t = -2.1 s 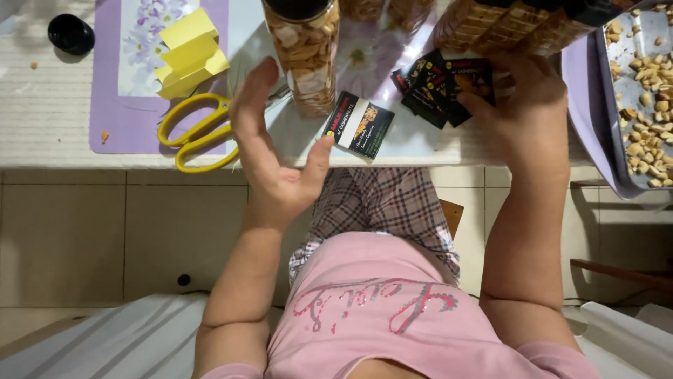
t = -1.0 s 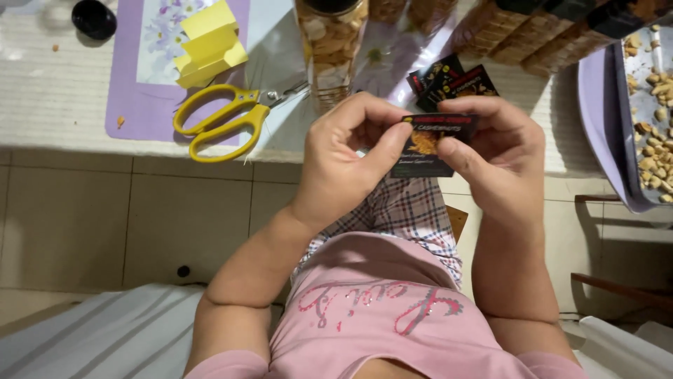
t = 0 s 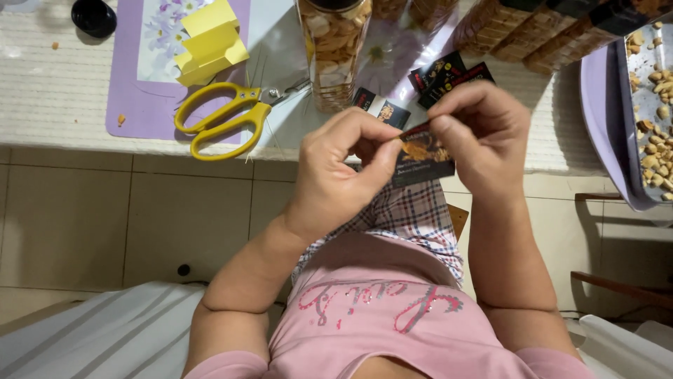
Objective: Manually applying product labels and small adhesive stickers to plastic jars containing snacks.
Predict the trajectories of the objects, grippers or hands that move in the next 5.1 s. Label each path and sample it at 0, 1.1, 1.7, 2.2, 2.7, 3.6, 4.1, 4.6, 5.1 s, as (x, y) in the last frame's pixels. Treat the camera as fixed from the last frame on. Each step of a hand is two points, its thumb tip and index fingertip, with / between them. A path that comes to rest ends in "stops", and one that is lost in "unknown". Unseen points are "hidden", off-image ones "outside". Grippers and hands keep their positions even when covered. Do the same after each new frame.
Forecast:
black garlic chips label: (425, 154) (426, 156) (426, 154) (430, 151) (433, 154) (436, 154) (420, 139) (378, 122) (375, 114)
left hand: (397, 141)/(397, 143) (397, 141)/(396, 141) (396, 144)/(395, 147) (392, 142)/(393, 149) (383, 142)/(386, 147) (390, 147)/(389, 157) (382, 141)/(383, 150) (381, 163)/(384, 167) (372, 148)/(368, 150)
right hand: (435, 115)/(437, 113) (409, 137)/(423, 129) (405, 138)/(430, 123) (404, 136)/(433, 115) (405, 137)/(440, 110) (400, 145)/(439, 82) (400, 142)/(443, 81) (405, 165)/(422, 117) (388, 150)/(400, 136)

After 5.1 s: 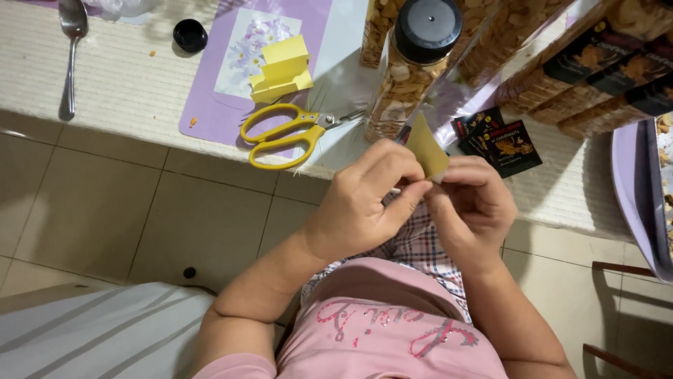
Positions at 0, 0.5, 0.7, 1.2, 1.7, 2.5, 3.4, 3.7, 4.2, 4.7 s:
black garlic chips label: (427, 149) (426, 167) (428, 168) (410, 176) (393, 172) (409, 85) (418, 90) (420, 89) (418, 92) (425, 98)
clear snack jar with black lid: (409, 76) (409, 76) (409, 76) (409, 76) (409, 76) (406, 115) (412, 123) stops
yellow label backing paper: (426, 147) (407, 154) (411, 159) hidden hidden hidden hidden hidden hidden hidden
left hand: (426, 177)/(423, 179) (404, 168)/(411, 161) (428, 207)/(421, 163) (406, 180)/(404, 163) (386, 166)/(381, 161) (401, 102)/(368, 111) (414, 102)/(374, 109) (416, 102)/(374, 107) (415, 104)/(376, 105) (421, 115)/(377, 110)
right hand: (430, 184)/(443, 173) (435, 192)/(446, 159) (441, 192)/(444, 144) (407, 183)/(418, 172) (410, 168)/(423, 167) (402, 146)/(406, 100) (452, 126)/(387, 119) (452, 125)/(387, 125) (435, 123)/(388, 135) (427, 131)/(407, 101)

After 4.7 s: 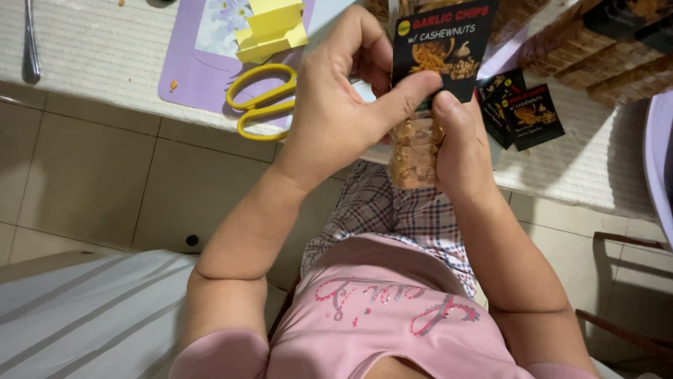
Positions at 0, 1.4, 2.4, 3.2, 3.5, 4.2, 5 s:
black garlic chips label: (440, 55) (448, 64) (456, 53) (451, 52) (448, 51) (441, 68) (432, 81)
clear snack jar with black lid: (427, 84) (437, 69) (442, 68) (438, 68) (437, 67) (430, 65) (423, 74)
left hand: (433, 75)/(380, 70) (448, 82)/outside (454, 74)/outside (448, 70)/outside (445, 70)/outside (438, 82)/outside (452, 79)/outside
right hand: (439, 96)/(417, 58) (446, 103)/(431, 66) (446, 99)/(420, 65) (480, 86)/(414, 67) (463, 88)/(407, 76) (437, 98)/(424, 65) (431, 111)/(419, 72)

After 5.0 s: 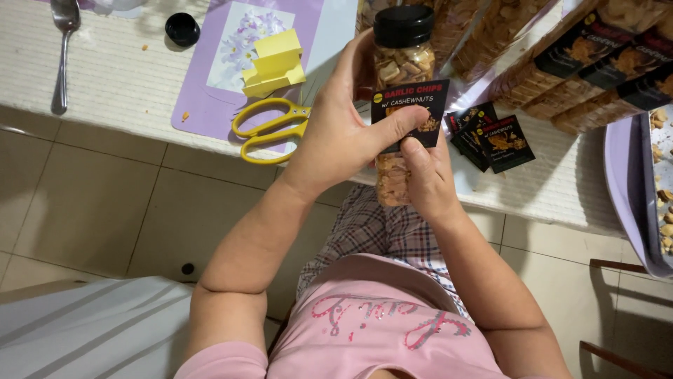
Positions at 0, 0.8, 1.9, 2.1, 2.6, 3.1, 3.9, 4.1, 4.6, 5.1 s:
black garlic chips label: (409, 114) (412, 126) (405, 105) (414, 99) (415, 100) (415, 104) (429, 98) (435, 104) (437, 117) (438, 117)
clear snack jar with black lid: (401, 107) (404, 112) (398, 115) (401, 116) (407, 112) (410, 112) (425, 104) (431, 104) (434, 105) (438, 105)
yellow label backing paper: hidden hidden (416, 126) (422, 111) (423, 137) (297, 57) stops
left hand: (423, 111)/(394, 33) (409, 102)/(403, 46) (389, 133)/(403, 133) (413, 142)/(417, 110) (415, 151)/(404, 155) (343, 101)/(316, 34) (437, 219)/(455, 147) (460, 198)/(449, 117) (445, 182)/(415, 88) (429, 187)/(403, 107)
right hand: (409, 138)/(400, 107) (411, 149)/(408, 109) (462, 153)/(393, 106) (468, 152)/(403, 98) (483, 147)/(405, 108) (494, 143)/(407, 107) (502, 148)/(432, 83) (494, 158)/(435, 93) (486, 171)/(436, 87) (483, 165)/(424, 97)

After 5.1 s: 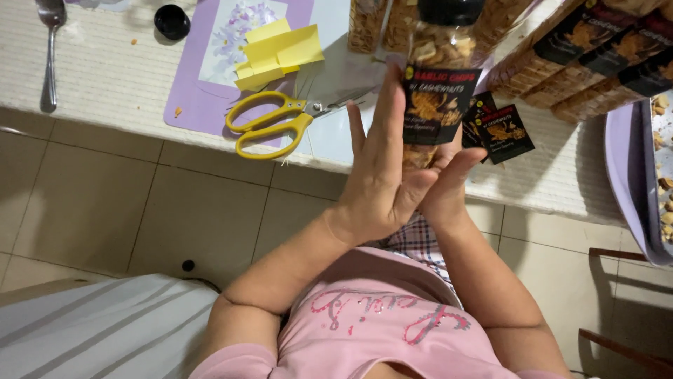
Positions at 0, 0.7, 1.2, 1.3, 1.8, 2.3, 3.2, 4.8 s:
black garlic chips label: (436, 105) (406, 124) (400, 114) (397, 111) (396, 111) (434, 143) (646, 105) (646, 108)
clear snack jar with black lid: (435, 93) (399, 103) (397, 95) (396, 94) (398, 91) (422, 115) (633, 100) (642, 104)
left hand: (428, 178)/(400, 95) (413, 114)/(358, 33) (437, 129)/(352, 25) (435, 123)/(347, 14) (441, 102)/(333, 1) (495, 153)/outside (397, 132)/(371, 62) unknown
right hand: (482, 153)/(421, 85) (449, 178)/(411, 87) (444, 182)/(423, 75) (438, 185)/(424, 79) (440, 189)/(435, 81) (425, 169)/(457, 120) (620, 120)/outside (491, 152)/(514, 115)

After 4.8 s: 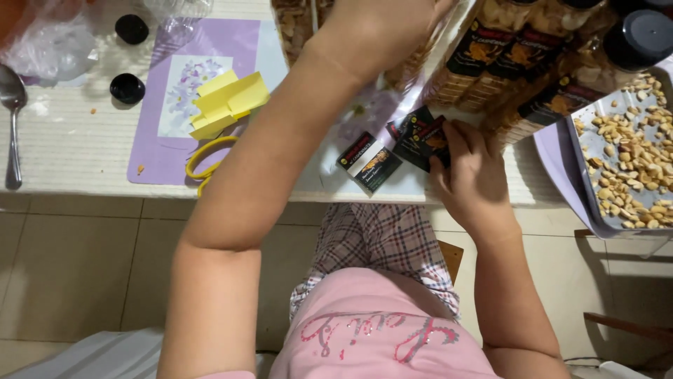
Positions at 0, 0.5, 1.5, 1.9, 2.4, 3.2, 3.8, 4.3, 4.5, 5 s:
clear snack jar with black lid: hidden (418, 51) (331, 101) (343, 88) (341, 84) (357, 94) (355, 95) (353, 88) (354, 80) (354, 103)
black garlic chips label: (434, 141) (434, 141) (432, 144) (439, 147) (439, 149) (458, 145) (454, 146) (451, 149) (448, 150) (438, 154)
right hand: (435, 158)/(447, 123) (437, 160)/(448, 124) (434, 162)/(440, 128) (434, 168)/(450, 122) (429, 168)/(452, 121) (450, 151)/(468, 129) (444, 153)/(465, 128) (444, 155)/(471, 127) (442, 156)/(476, 115) (432, 161)/(464, 117)

